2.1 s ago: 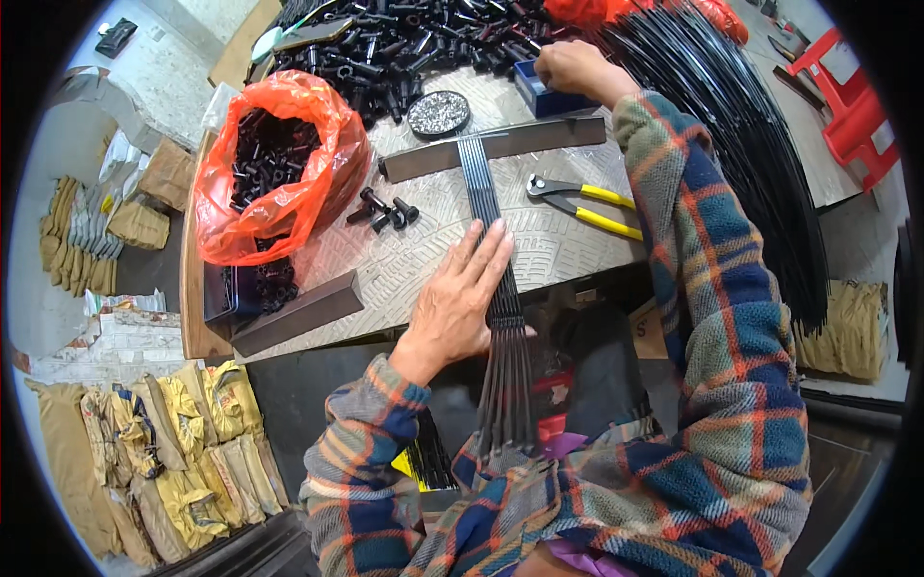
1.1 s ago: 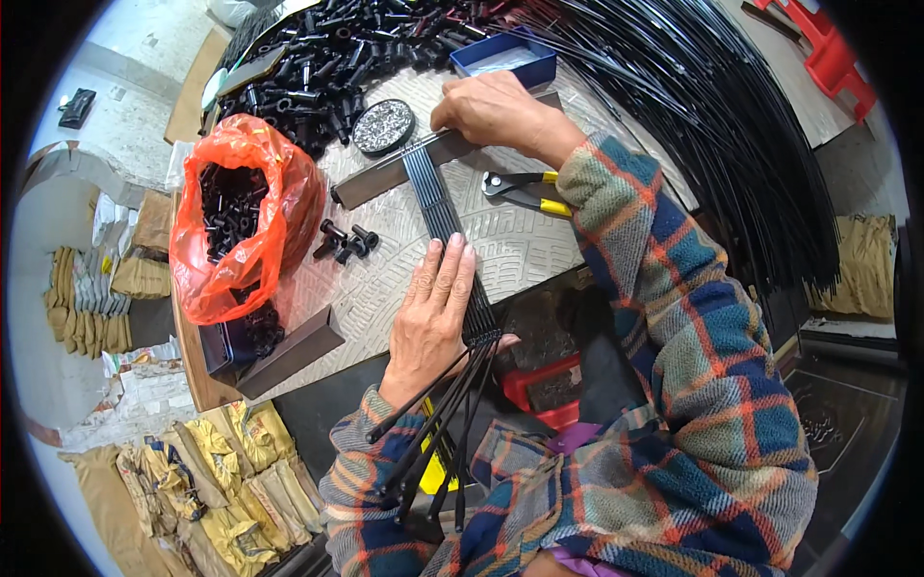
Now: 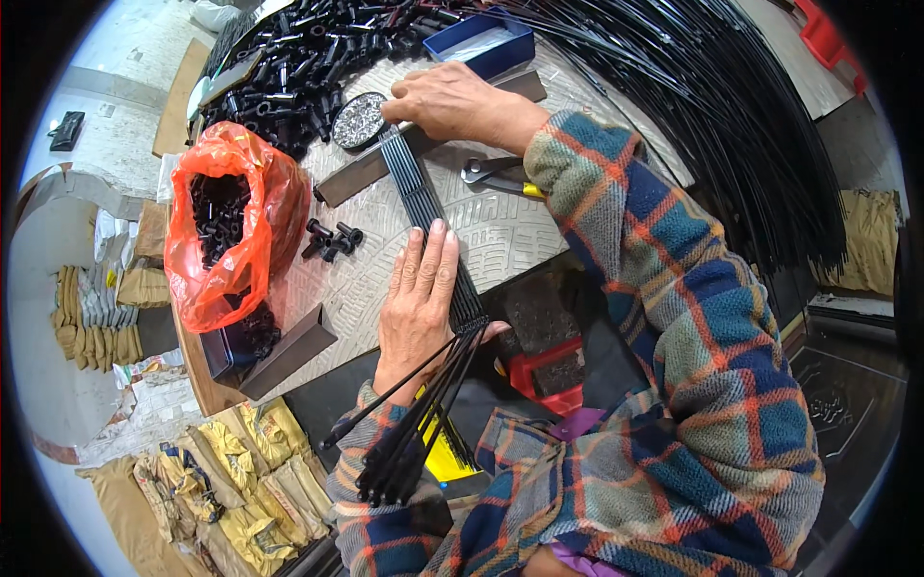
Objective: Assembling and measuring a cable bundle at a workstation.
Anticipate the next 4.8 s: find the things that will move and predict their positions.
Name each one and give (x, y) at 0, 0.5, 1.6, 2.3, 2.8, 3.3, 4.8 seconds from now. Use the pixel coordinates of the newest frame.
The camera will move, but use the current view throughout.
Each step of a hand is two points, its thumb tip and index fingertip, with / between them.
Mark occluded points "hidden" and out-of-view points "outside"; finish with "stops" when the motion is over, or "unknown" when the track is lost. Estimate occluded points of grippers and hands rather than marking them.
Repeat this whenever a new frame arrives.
bundle of black umbrella ribs: (465, 306) (456, 308) (454, 315) (458, 291) (416, 359) (421, 397) (432, 396)
thin silver tie wire: hidden hidden hidden hidden (463, 351) (396, 355) (405, 397)
left hand: (494, 322)/(442, 244) (493, 324)/(439, 244) (491, 326)/(443, 246) (446, 282)/(446, 239) (459, 358)/(403, 251) (407, 372)/(399, 309) (416, 369)/(407, 325)
right hand: (402, 116)/(386, 119) (396, 121)/(378, 120) (417, 112)/(411, 110) (457, 36)/(457, 35) (531, 322)/(503, 337) (468, 347)/(412, 356) (496, 358)/(424, 394)

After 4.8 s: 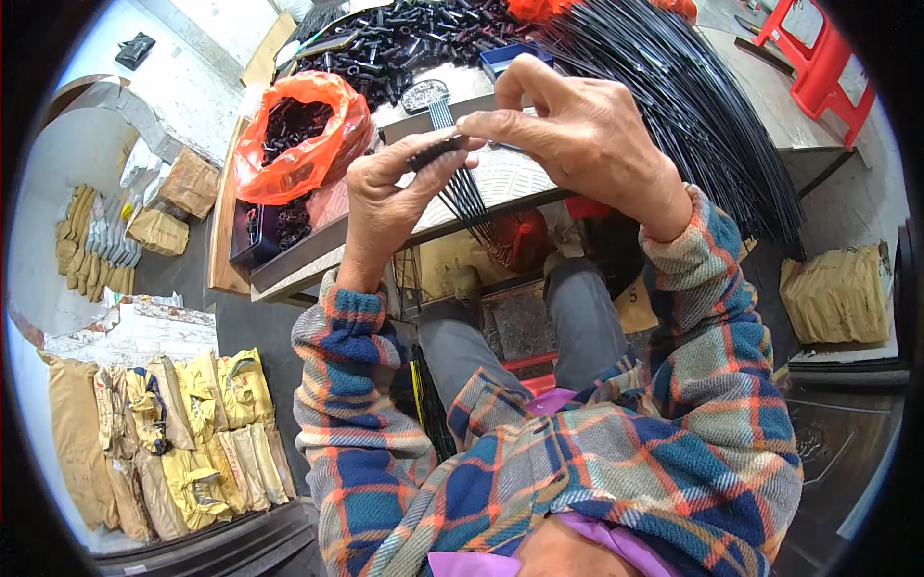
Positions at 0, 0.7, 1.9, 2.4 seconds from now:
thin silver tie wire: (459, 134) (479, 134) (463, 126) (462, 133)
left hand: (457, 163)/(463, 131) (468, 165)/(473, 129) (470, 153)/(475, 132) (482, 171)/(473, 140)
right hand: (510, 128)/(474, 121) (501, 134)/(499, 119) (523, 123)/(483, 113) (496, 130)/(483, 111)

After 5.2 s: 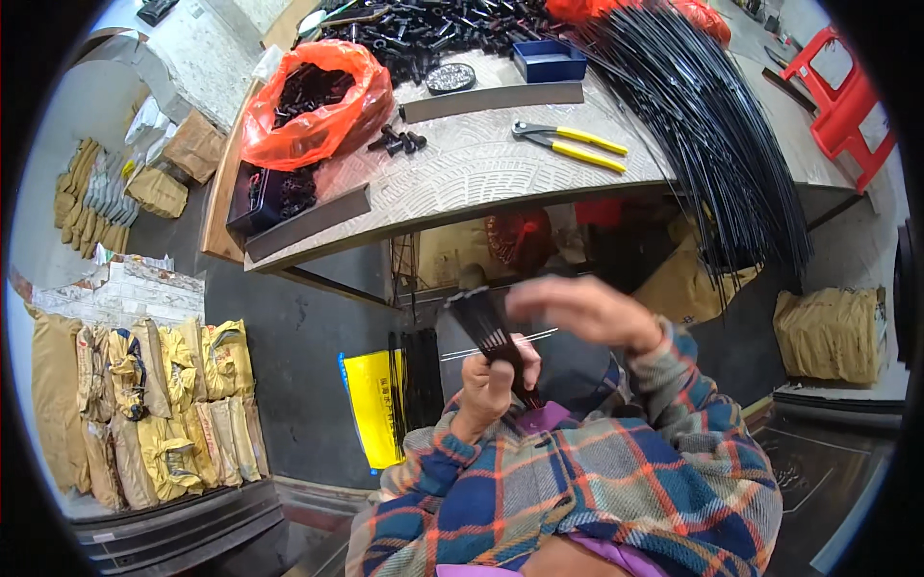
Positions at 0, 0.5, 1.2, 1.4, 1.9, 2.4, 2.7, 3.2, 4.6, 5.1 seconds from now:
bundle of black umbrella ribs: (498, 346) (515, 372) (495, 354) (498, 368) (514, 390) (523, 382) (533, 386) (541, 382) (546, 377) (547, 375)
thin silver tie wire: (465, 355) (480, 287) (468, 274) (469, 274) (479, 284) (498, 274) (524, 279) (541, 302) (552, 301) (554, 299)
thin silver tie wire: (465, 349) (481, 277) (472, 266) (473, 264) (483, 275) (502, 263) (527, 269) (548, 292) (560, 292) (562, 289)
long black plastic sleeve: hidden hidden (481, 57) (468, 138) (490, 160) (524, 195) (548, 210) (555, 248) (560, 249) (562, 250)
short black plastic notched cap: hidden hidden hidden (419, 147) (411, 148) (500, 206) (523, 225) (519, 255) stops
left hand: (503, 369)/(529, 355) (491, 287)/(507, 293) (481, 275)/(497, 283) (484, 275)/(498, 284) (494, 286)/(509, 296) (481, 280)/(505, 282) (502, 285)/(520, 288) (527, 315)/(516, 292) (542, 313)/(519, 279) (542, 312)/(521, 281)
right hand: (549, 321)/(518, 299) (489, 52)/(486, 45) (490, 54)/(483, 54) (486, 136)/(485, 126) (416, 138)/(417, 129) (504, 212)/(480, 195) (530, 220)/(506, 203) (526, 256)/(500, 243) (532, 247)/(513, 229) (531, 246)/(514, 233)

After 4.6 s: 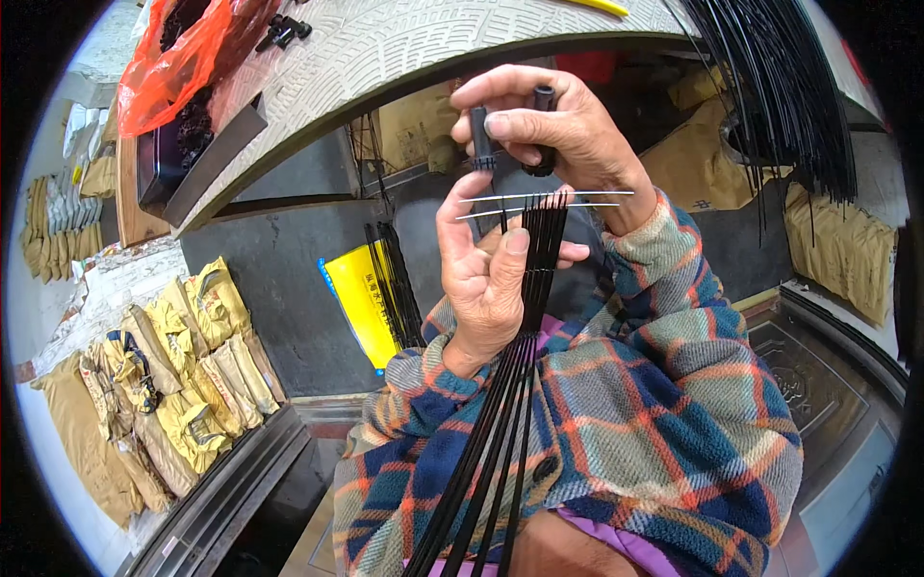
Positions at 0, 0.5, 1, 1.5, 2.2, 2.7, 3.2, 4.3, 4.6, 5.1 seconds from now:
bundle of black umbrella ribs: (528, 325) (531, 319) (527, 325) (519, 326) (511, 329) (519, 331) (524, 331) (505, 349) stops
thin silver tie wire: (534, 208) (537, 202) (531, 198) (511, 196) (478, 193) (471, 209) (458, 216) (496, 214) (473, 216) (468, 212)
thin silver tie wire: (546, 193) (548, 186) (539, 182) (523, 181) (481, 178) (475, 194) (469, 196) (522, 196) (500, 196) (488, 192)
long black plastic sleeve: (543, 127) (546, 130) (545, 128) (540, 135) (528, 204) (529, 234) (524, 230) (447, 132) (449, 129) (442, 124)
short black plastic notched cap: (481, 138) (486, 141) (485, 165) (470, 171) (431, 180) (416, 195) (409, 207) (477, 189) (464, 188) (460, 187)
left hand: (519, 230)/(482, 175) (519, 226)/(485, 176) (515, 224)/(489, 193) (492, 219)/(468, 187) (463, 227)/(427, 196) (436, 234)/(416, 208) (416, 241)/(413, 206) (470, 231)/(465, 202) (467, 228)/(464, 189) (467, 224)/(453, 182)
right hand: (494, 127)/(463, 102) (493, 127)/(463, 108) (489, 161)/(466, 137) (496, 113)/(464, 105) (474, 235)/(472, 195) (462, 244)/(457, 221) (459, 251)/(454, 231) (442, 171)/(396, 107) (433, 159)/(420, 120) (425, 159)/(425, 118)

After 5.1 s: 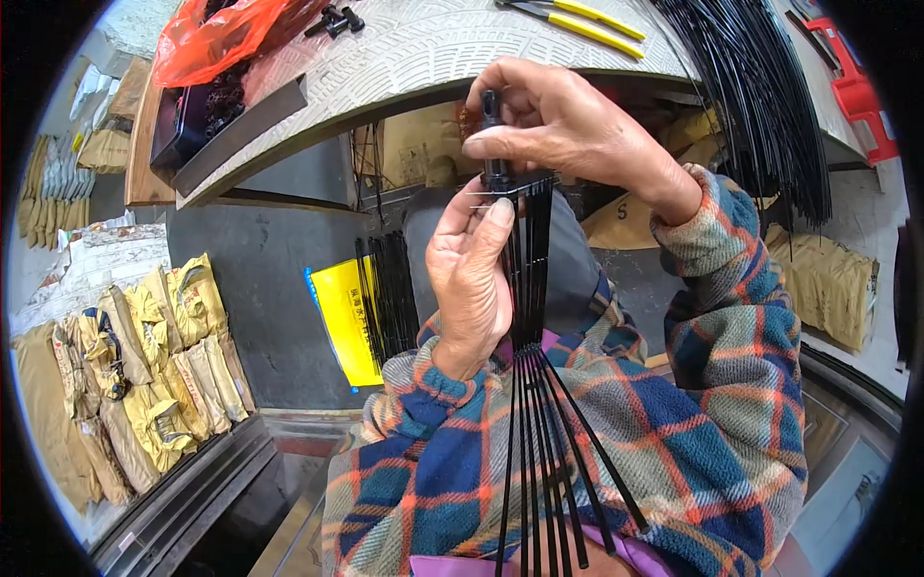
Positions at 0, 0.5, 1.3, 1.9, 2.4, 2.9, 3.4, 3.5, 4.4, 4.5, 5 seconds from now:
bundle of black umbrella ribs: (528, 335) (528, 330) (528, 331) (542, 325) (470, 249) (344, 262) (352, 272) (341, 271) (339, 277) (339, 279) (335, 293)
thin silver tie wire: (502, 203) (500, 205) (499, 202) (475, 207) (517, 195) (424, 228) (406, 231) (406, 233) (393, 264) stops
thin silver tie wire: (523, 188) (516, 190) (496, 194) (469, 196) (514, 185) (418, 223) (392, 230) (391, 233) (387, 258) (388, 258) (387, 265)
long black plastic sleeve: (492, 123) (490, 126) (425, 158) (403, 172) (430, 123) (326, 205) (327, 215) (317, 217) (319, 240) (320, 241) (323, 262)
short black plastic notched cap: (498, 180) (496, 185) (448, 210) (431, 222) hidden hidden hidden hidden hidden hidden hidden
left hand: (503, 212)/(489, 177) (504, 211)/(484, 175) (439, 227)/(451, 191) (429, 240)/(448, 198) (453, 351)/(414, 187) (376, 246)/(356, 224) (378, 250)/(359, 214) (363, 252)/(352, 216) (353, 277)/(363, 235) (352, 280)/(362, 238) (354, 302)/(374, 246)
right hand: (476, 149)/(475, 116) (468, 153)/(478, 114) (470, 228)/(486, 184) (466, 241)/(449, 230) (470, 230)/(465, 213) (411, 263)/(411, 239) (396, 251)/(403, 230) (395, 259)/(406, 238) (407, 289)/(413, 268) stops

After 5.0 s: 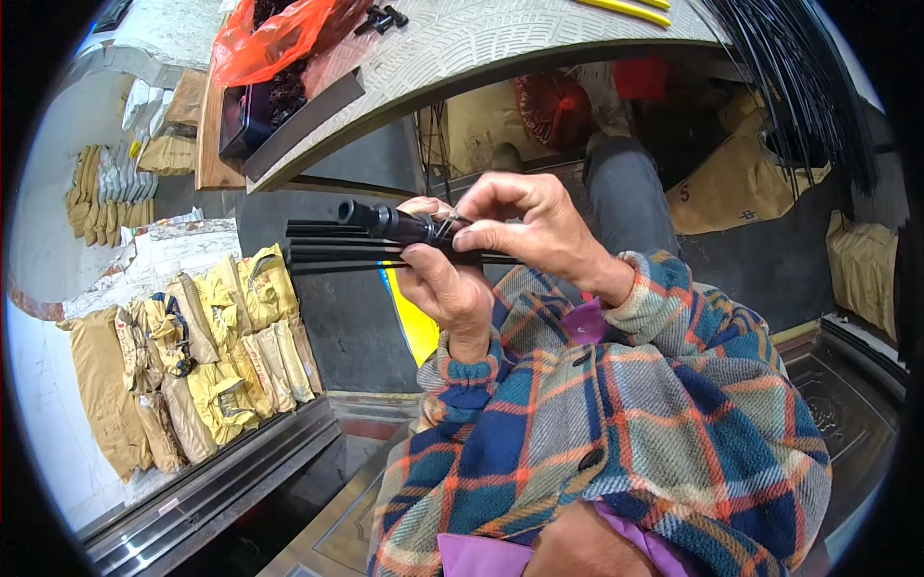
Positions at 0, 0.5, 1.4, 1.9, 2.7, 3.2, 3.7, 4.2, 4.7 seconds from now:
bundle of black umbrella ribs: (390, 251) (392, 262) (396, 270) (419, 237) (450, 191) (483, 213) (473, 205) (524, 298) (519, 300)
thin silver tie wire: (445, 231) (459, 251) (473, 251) (491, 214) hidden hidden hidden hidden hidden
thin silver tie wire: (439, 225) (453, 242) (474, 242) (488, 204) hidden hidden hidden hidden hidden
long black plastic sleeve: (378, 221) (381, 238) (398, 247) (436, 212) (465, 184) (503, 197) (502, 192) (558, 269) (558, 273)
yellow-handled cutting pliers: (624, 7) (624, 7) (624, 7) (624, 7) outside (615, 160) (599, 193) (647, 277) (648, 277)
left hand: (405, 255)/(426, 209) (417, 283)/(444, 222) (426, 292)/(460, 228) (509, 213)/(485, 197) (511, 202)/(497, 193) (546, 224)/(527, 203) (539, 216)/(518, 202) (588, 326)/(603, 248) (589, 322)/(602, 248)
right hand: (461, 247)/(463, 232) (466, 265)/(481, 240) (477, 276)/(482, 221) (496, 219)/(494, 189) (600, 53)/(598, 44) (623, 130)/(580, 110) (624, 153)/(598, 137) (715, 324)/(671, 293) (722, 340)/(667, 279)

